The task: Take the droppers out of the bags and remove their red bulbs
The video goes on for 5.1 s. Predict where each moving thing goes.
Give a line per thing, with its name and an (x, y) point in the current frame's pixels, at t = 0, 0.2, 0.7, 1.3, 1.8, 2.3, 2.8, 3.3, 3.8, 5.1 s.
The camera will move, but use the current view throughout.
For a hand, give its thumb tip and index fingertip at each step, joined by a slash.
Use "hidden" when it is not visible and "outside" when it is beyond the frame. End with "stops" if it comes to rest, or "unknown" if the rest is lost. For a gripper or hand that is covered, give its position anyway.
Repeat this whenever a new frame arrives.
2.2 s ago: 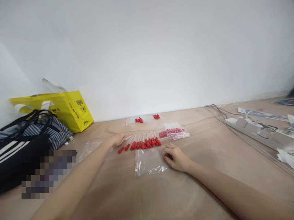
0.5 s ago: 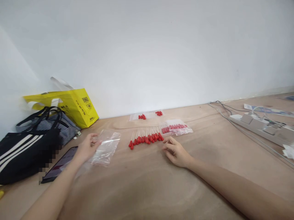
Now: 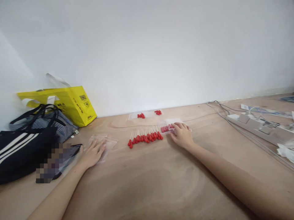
empty clear zip bag: (104, 147) (97, 152) stops
clear zip bag for droppers: (174, 127) (172, 127) (169, 136) (143, 163) (145, 161) (145, 168) (146, 167) (146, 170) (151, 166) (151, 160)
left hand: (104, 145)/(104, 140) (106, 140)/(106, 135) (139, 160)/(142, 153) (153, 176)/(154, 150) (157, 168)/(156, 148) (151, 153)/(157, 155) (153, 154)/(156, 155) (154, 156)/(152, 163) (154, 167)/(154, 147) (151, 170)/(151, 149)
right hand: (173, 133)/(171, 127) (174, 129)/(171, 128) (180, 125)/(179, 126) (160, 155)/(157, 155) (158, 160)/(160, 160) (163, 158)/(156, 160) (161, 154)/(157, 157) (159, 156)/(162, 162) (167, 156)/(163, 157) (159, 168)/(156, 159)

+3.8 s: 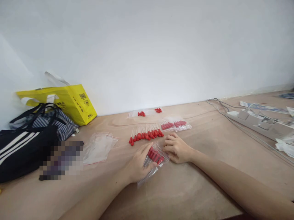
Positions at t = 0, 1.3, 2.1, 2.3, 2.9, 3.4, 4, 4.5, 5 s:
clear zip bag for droppers: (152, 163) (152, 157) stops
bunch of red-bulb droppers: hidden hidden hidden hidden (163, 146) (180, 122) (162, 130) (163, 132) (163, 132)
left hand: (155, 163)/(155, 144) (152, 166)/(152, 146) stops
right hand: (168, 153)/(164, 154) (160, 164)/(157, 155) (159, 165)/(158, 157) unknown

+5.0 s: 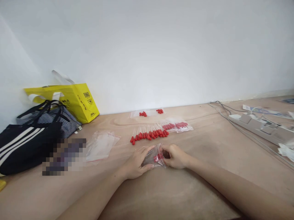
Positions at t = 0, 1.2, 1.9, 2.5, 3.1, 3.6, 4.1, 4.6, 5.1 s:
clear zip bag for droppers: (153, 157) (155, 157) (149, 161) (107, 145) (106, 147) (104, 149) (106, 152) stops
clear zip bag for droppers: hidden hidden hidden (174, 126) (173, 126) (176, 120) (153, 160) stops
bunch of red-bulb droppers: (157, 158) (162, 123) (151, 132) (151, 133) hidden hidden hidden hidden hidden
left hand: (154, 166)/(155, 147) (154, 171)/(161, 158) (145, 158)/(141, 156) (106, 138)/(100, 143) (122, 141)/(121, 138) (124, 145)/(119, 137) (128, 139)/(129, 134) (156, 168)/(156, 150) (157, 166)/(156, 151)
right hand: (161, 161)/(160, 158) (163, 125)/(162, 123) (144, 136)/(149, 133) (185, 124)/(185, 125) (174, 125)/(177, 130) (184, 117)/(185, 122) (165, 149)/(170, 152) (170, 153)/(172, 155) (168, 157)/(166, 157)

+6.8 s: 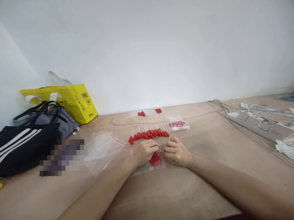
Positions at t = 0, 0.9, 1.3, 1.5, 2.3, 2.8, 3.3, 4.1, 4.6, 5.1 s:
clear zip bag for droppers: (149, 162) (152, 157) (152, 157) (153, 156) (152, 157) (154, 157) stops
bunch of red-bulb droppers: hidden hidden hidden hidden (157, 156) (167, 153) (173, 150) (180, 123) (164, 129) (166, 129)
left hand: (157, 148)/(159, 154) (152, 161)/(155, 146) (150, 165)/(151, 146) (150, 165)/(151, 147) stops
right hand: (164, 152)/(164, 158) (170, 155)/(164, 157) (162, 156)/(158, 153) (161, 164)/(157, 154) (161, 162)/(159, 157) (169, 161)/(165, 155) (177, 158)/(172, 152) (180, 126)/(181, 125) (163, 128)/(163, 129) (170, 140)/(168, 140)

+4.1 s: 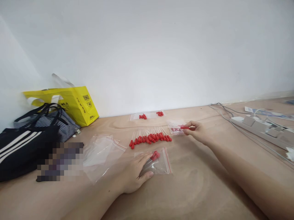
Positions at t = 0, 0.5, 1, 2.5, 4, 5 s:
clear zip bag for droppers: (157, 163) (157, 163) (157, 162) (156, 163) (101, 150) (102, 150)
bunch of red-bulb droppers: (183, 127) (167, 133) (168, 134) (168, 134) hidden hidden
bunch of red-bulb droppers: (154, 157) (154, 158) (154, 157) (162, 162) (163, 126) hidden
left hand: (152, 174)/(155, 155) (152, 174)/(155, 155) (152, 173)/(154, 154) (153, 174)/(153, 157) (95, 147)/(90, 138) (117, 149)/(111, 143)
right hand: (183, 130)/(184, 130) (165, 132)/(165, 133) (173, 145)/(171, 145) (163, 169)/(164, 162) (163, 127)/(159, 125) (179, 131)/(176, 128)

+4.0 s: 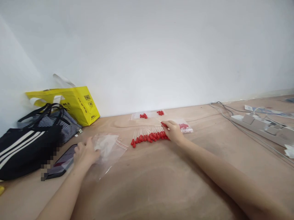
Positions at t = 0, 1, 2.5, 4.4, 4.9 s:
clear zip bag for droppers: (183, 126) (179, 126) (158, 169) (159, 164) (160, 165)
left hand: (97, 146)/(92, 137) (118, 148)/(113, 142) (147, 168)/(153, 152) (163, 151)/(167, 153) (163, 151)/(166, 155)
right hand: (164, 126)/(160, 124) (180, 130)/(177, 127) (166, 157)/(163, 158) (165, 160)/(169, 162) unknown

